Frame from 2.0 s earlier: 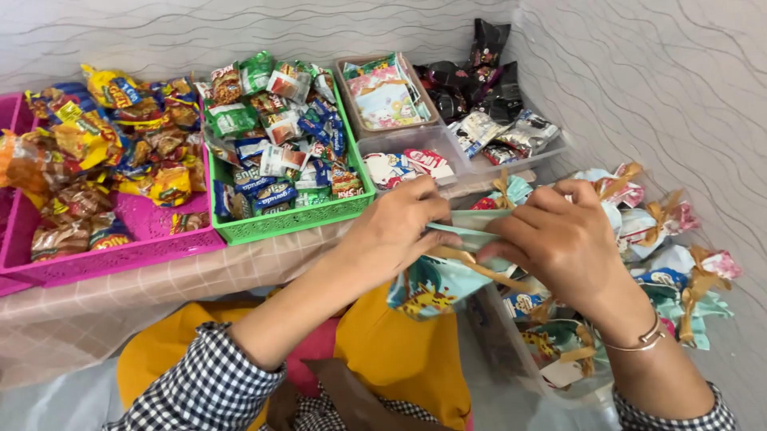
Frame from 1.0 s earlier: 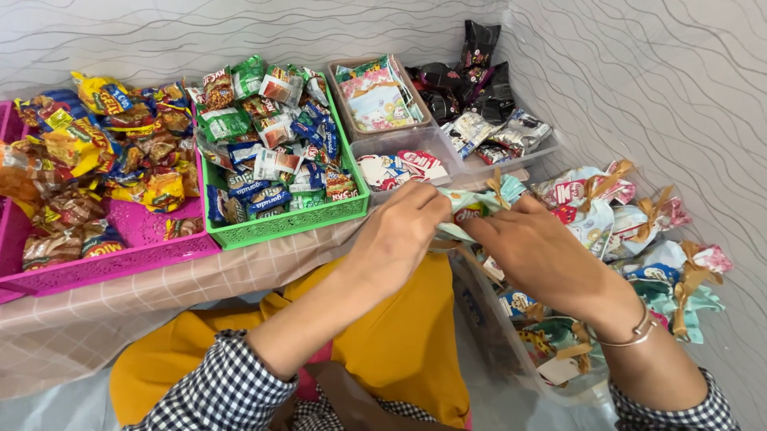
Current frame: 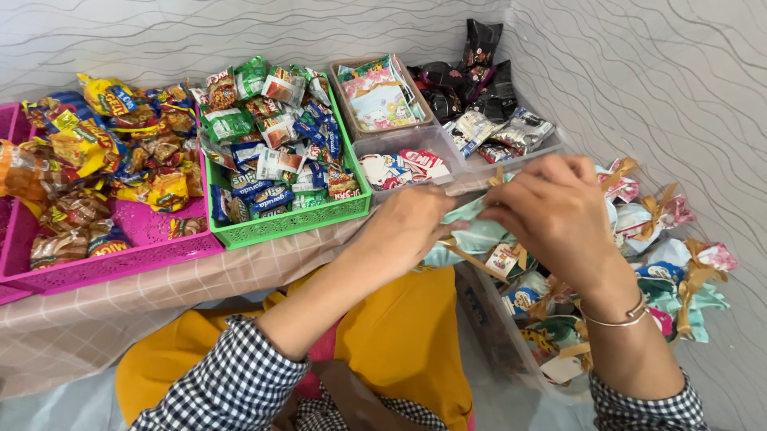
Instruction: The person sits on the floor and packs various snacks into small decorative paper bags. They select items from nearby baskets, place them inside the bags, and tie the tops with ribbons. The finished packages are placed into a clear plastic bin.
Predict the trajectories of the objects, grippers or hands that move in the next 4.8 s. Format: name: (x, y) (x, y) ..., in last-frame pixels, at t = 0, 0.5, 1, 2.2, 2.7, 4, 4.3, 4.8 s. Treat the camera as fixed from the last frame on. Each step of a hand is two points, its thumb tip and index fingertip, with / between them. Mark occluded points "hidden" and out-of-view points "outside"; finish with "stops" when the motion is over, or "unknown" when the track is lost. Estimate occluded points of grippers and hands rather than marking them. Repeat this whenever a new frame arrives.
teal giraffe-print gift bag with gold ribbon: (461, 233) (448, 217) (448, 216) (463, 222) (439, 217) (410, 232) (382, 242) (382, 247)
left hand: (460, 229)/(445, 232) (447, 195)/(431, 194) (445, 194)/(431, 197) (460, 192)/(459, 201) (441, 175)/(434, 174) (427, 235)/(426, 229) (346, 195)/(361, 210) (340, 215)/(357, 231)
right hand: (480, 209)/(490, 201) (476, 249)/(486, 212) (442, 227)/(439, 223) (537, 232)/(534, 229) (485, 228)/(481, 232) (478, 225)/(472, 241) (437, 133)/(434, 136) (406, 163)/(418, 163)

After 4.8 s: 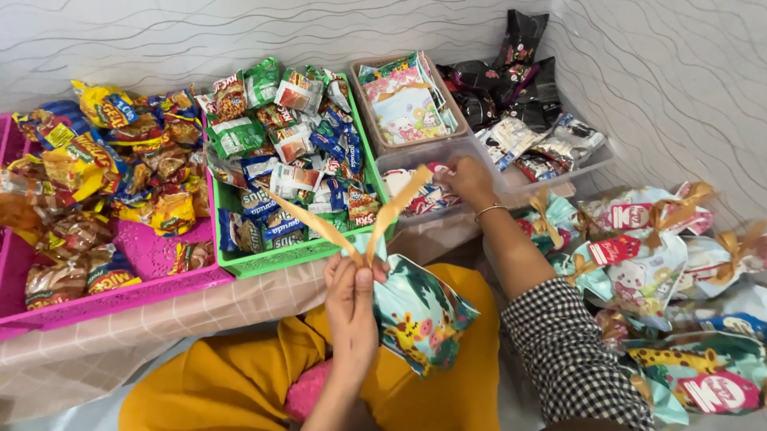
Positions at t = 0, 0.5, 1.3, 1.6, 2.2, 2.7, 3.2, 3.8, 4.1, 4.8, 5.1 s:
teal giraffe-print gift bag with gold ribbon: (416, 309) (414, 308) (432, 327) (453, 330) (465, 341) (462, 350) (461, 354) (461, 354) (468, 349) (458, 337) (457, 325)
pink birthday gift tag: hidden (444, 171) (494, 230) (488, 267) (498, 315) (497, 312) (494, 320) (517, 307) (505, 333) (485, 352) (486, 350)
left hand: (367, 270)/(386, 284) (366, 267)/(389, 274) (409, 302)/(425, 289) (435, 299)/(454, 298) (450, 306)/(452, 296) (450, 312)/(450, 300) (450, 316)/(450, 304) (450, 311)/(448, 300) (461, 310)/(459, 300) (458, 311)/(461, 306) (467, 309)/(460, 310)
right hand: (433, 175)/(446, 175) (448, 161)/(448, 153) (489, 217)/(475, 192) (494, 272)/(499, 252) (511, 304)/(511, 291) (521, 306)/(518, 282) (511, 306)/(524, 289) (547, 292)/(545, 271) (514, 318)/(500, 280) (470, 313)/(476, 279) (487, 285)/(507, 284)

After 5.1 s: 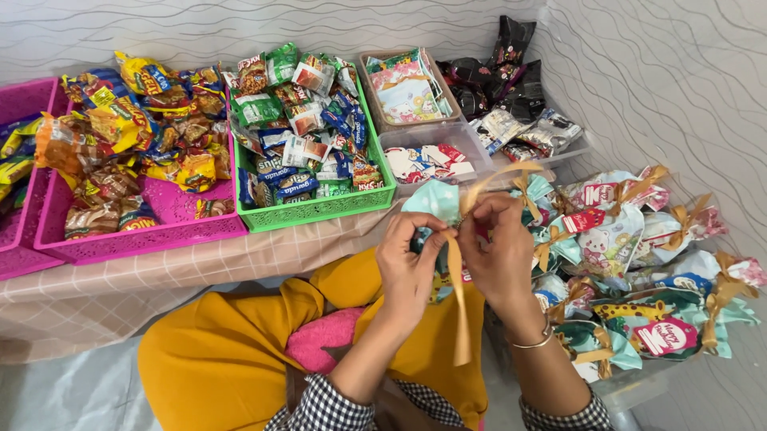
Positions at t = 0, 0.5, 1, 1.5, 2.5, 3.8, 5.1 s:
teal giraffe-print gift bag with gold ribbon: (441, 245) (442, 246) (440, 246) (468, 227) (461, 236) (476, 240) (493, 228)
pink birthday gift tag: (465, 271) (456, 277) (457, 275) (501, 252) hidden (488, 272) (489, 270)
left hand: (449, 227)/(444, 227) (460, 241)/(449, 234) (443, 246)/(447, 240) (486, 225)/(471, 225) (499, 275)/(464, 262) (466, 259)/(474, 255) (475, 222)/(481, 231)
right hand: (468, 219)/(484, 214) (507, 191)/(501, 185) (475, 227)/(484, 187) (499, 209)/(489, 218) (505, 258)/(508, 275) (511, 257)/(507, 254) (535, 246)/(515, 260)

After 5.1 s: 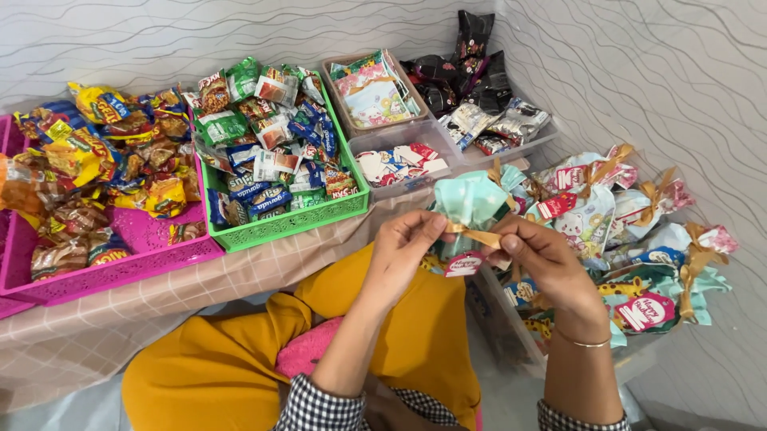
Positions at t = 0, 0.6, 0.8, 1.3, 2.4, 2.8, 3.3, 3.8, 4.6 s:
teal giraffe-print gift bag with gold ribbon: (463, 223) (463, 213) (459, 216) (453, 219) (450, 216) (452, 217) (450, 218) (451, 216) (439, 223)
pink birthday gift tag: (463, 265) (463, 261) (449, 269) (449, 270) (447, 268) (450, 269) (449, 266) (447, 266) (441, 266)
left hand: (444, 219)/(452, 227) (460, 239)/(451, 243) (456, 245)/(445, 245) (450, 236)/(455, 254) (461, 255)/(437, 249) (454, 251)/(437, 254) (447, 236)/(434, 247) (447, 231)/(436, 240) (433, 230)/(428, 230)
right hand: (505, 237)/(488, 253) (494, 250)/(495, 249) (489, 245)/(490, 244) (470, 231)/(470, 224) (463, 229)/(467, 232) (460, 238)/(456, 231) (460, 238)/(469, 239) (453, 234)/(462, 242) (448, 244)/(448, 227)

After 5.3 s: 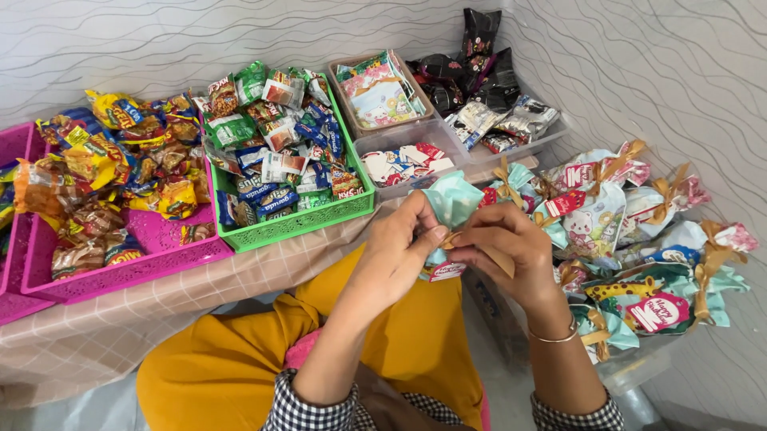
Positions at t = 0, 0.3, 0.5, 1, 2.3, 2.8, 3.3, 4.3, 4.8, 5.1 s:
teal giraffe-print gift bag with gold ribbon: (446, 225) (443, 224) (441, 223) (433, 222) (656, 188) (607, 162) (584, 185) (573, 191) stops
pink birthday gift tag: (447, 269) (448, 268) (446, 266) (439, 262) (642, 207) (581, 181) (567, 197) stops
left hand: (443, 233)/(433, 233) (443, 229)/(432, 232) (439, 222)/(430, 229) (408, 204)/(404, 213) (477, 257)/(473, 259) (474, 262)/(470, 264) (467, 265)/(468, 266) (427, 243)/(425, 240) (314, 216)/(308, 209) (319, 221)/(309, 211)
right hand: (453, 249)/(455, 236) (459, 246)/(458, 239) (459, 247)/(458, 239) (461, 249)/(466, 243) (670, 188)/(720, 190) (593, 171)/(638, 154) (578, 185)/(617, 186) (423, 173)/(432, 181) (373, 206)/(374, 200) (405, 119)/(409, 115)

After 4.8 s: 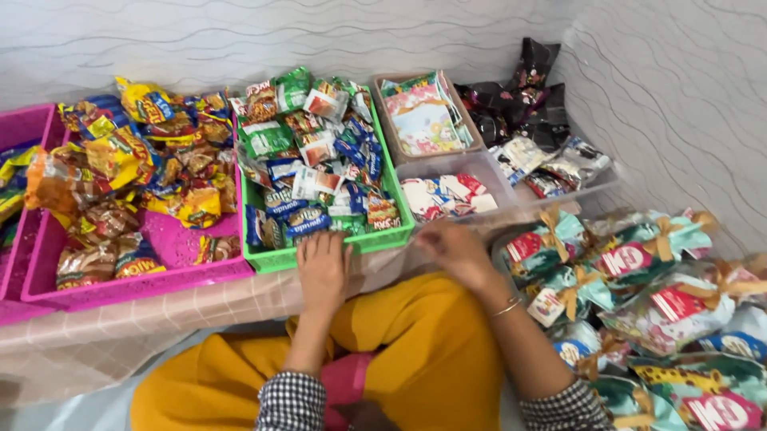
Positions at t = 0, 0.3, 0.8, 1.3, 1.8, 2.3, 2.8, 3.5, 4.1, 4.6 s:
pink floral bunny-print gift bag: (423, 120) (423, 120) (423, 123) (423, 131) (407, 91) (418, 282) (419, 297) (381, 313) (415, 248) (459, 190)
left hand: (350, 246)/(344, 237) (354, 251)/(345, 238) (350, 250)/(345, 236) (350, 248)/(345, 236) (355, 246)/(349, 229) (348, 251)/(362, 232) (364, 292)/(358, 289) (394, 319)/(367, 317) (440, 312)/(421, 266) (434, 208)/(448, 170)
right hand: (419, 246)/(419, 238) (453, 149)/(458, 145) (434, 139)/(458, 128) (450, 121)/(451, 115) (438, 112)/(447, 104) (429, 224)/(439, 220) (447, 229)/(449, 218) (396, 327)/(402, 304) (454, 266)/(460, 254) (548, 192)/(546, 187)

